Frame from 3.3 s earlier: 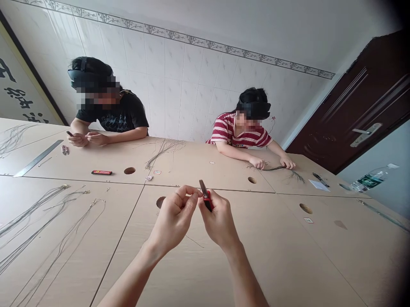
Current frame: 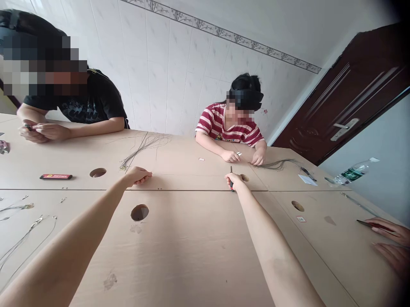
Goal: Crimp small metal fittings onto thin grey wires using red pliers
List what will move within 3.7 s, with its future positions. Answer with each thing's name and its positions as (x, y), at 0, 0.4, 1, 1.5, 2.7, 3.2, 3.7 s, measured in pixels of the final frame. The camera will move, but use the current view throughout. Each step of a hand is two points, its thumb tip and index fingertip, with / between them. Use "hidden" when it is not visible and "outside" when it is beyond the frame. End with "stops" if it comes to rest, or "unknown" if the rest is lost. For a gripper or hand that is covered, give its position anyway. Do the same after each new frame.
red-handled pliers: hidden (237, 179) (322, 222) (316, 230) (230, 284) outside hidden
thin grey wire: (189, 175) (190, 173) hidden hidden outside hidden hidden
left hand: (153, 172)/(152, 176) (153, 167)/(147, 171) outside outside (201, 212)/(199, 219) (234, 192)/(231, 191) (231, 182)/(227, 179)

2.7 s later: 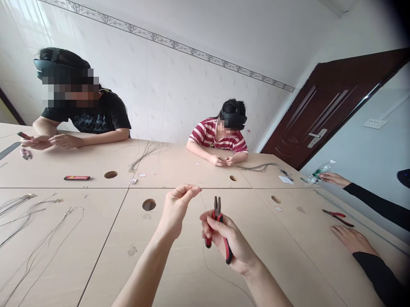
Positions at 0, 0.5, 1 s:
red-handled pliers: (218, 225) outside hidden
left hand: (200, 188)/(199, 194) (224, 186)/(222, 187) (223, 181)/(220, 179)
right hand: (208, 216)/(204, 221) (333, 267)/(312, 260) (336, 168)/(332, 167)

